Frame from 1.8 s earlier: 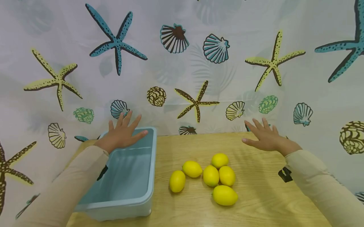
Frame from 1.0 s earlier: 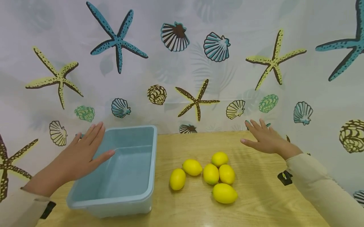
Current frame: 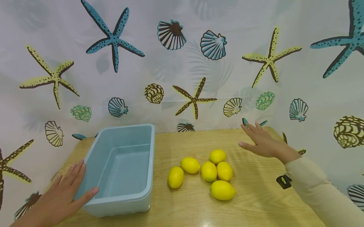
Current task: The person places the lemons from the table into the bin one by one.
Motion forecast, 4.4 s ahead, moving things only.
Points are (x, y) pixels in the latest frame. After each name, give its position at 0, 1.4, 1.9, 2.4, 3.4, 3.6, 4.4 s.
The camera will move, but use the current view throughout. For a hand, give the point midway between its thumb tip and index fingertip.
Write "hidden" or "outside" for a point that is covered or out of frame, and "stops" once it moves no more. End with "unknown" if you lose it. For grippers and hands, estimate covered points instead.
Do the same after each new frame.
yellow lemon: (223, 190) (223, 190) (221, 190) (222, 189) (194, 141) (182, 135) (127, 117)
right hand: (238, 133) (216, 187) (215, 189) (216, 187) (191, 142) (178, 136) (127, 118)

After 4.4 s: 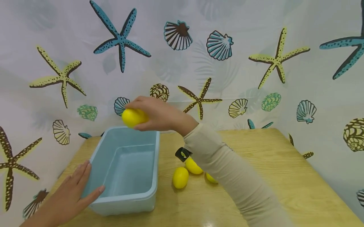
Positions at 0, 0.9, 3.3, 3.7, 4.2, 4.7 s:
yellow lemon: (134, 117) (121, 133) (140, 177) (141, 177) (139, 182) (139, 182)
right hand: (134, 118) (123, 130) (146, 169) (147, 172) (128, 164) (119, 135)

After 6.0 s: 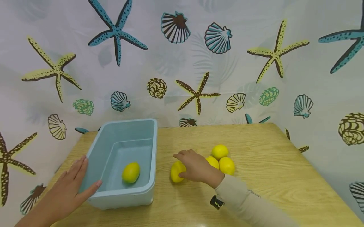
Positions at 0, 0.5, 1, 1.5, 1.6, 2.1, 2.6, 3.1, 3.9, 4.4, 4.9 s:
yellow lemon: (178, 172) (177, 173) (177, 173) (175, 172) (175, 170) (173, 155) (160, 133) (135, 126) (115, 136) (110, 140) (107, 141)
right hand: (177, 163) (176, 172) (176, 173) (176, 169) (175, 168) (173, 154) (160, 134) (135, 127) (116, 135) (112, 140) (109, 140)

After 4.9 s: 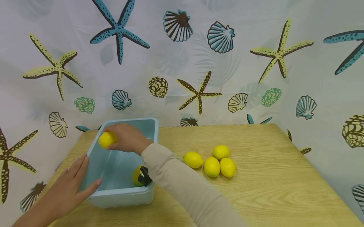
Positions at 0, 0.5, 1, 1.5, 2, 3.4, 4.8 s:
yellow lemon: (108, 140) (111, 137) (118, 133) (120, 150) (136, 159) (140, 159) (140, 159)
right hand: (110, 139) (113, 136) (119, 131) (123, 150) (140, 158) (111, 140) (224, 160)

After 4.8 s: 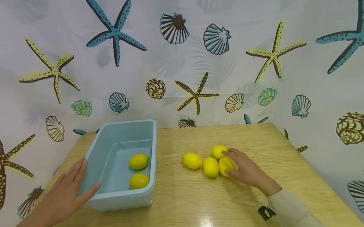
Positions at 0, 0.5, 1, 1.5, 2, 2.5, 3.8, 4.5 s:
yellow lemon: (227, 166) (226, 166) (227, 167) (228, 162) (205, 144) (156, 128) (114, 140) (108, 139)
right hand: (222, 159) (222, 162) (222, 164) (224, 159) (202, 142) (155, 127) (115, 138) (111, 137)

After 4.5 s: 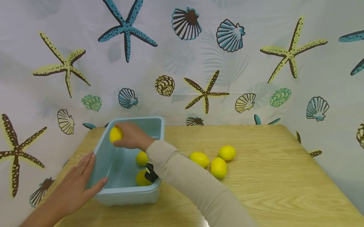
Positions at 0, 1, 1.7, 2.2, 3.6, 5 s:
yellow lemon: (117, 136) (129, 162) (133, 171) (128, 175) stops
right hand: (119, 134) (130, 161) (132, 164) (122, 160) (203, 144) (215, 164)

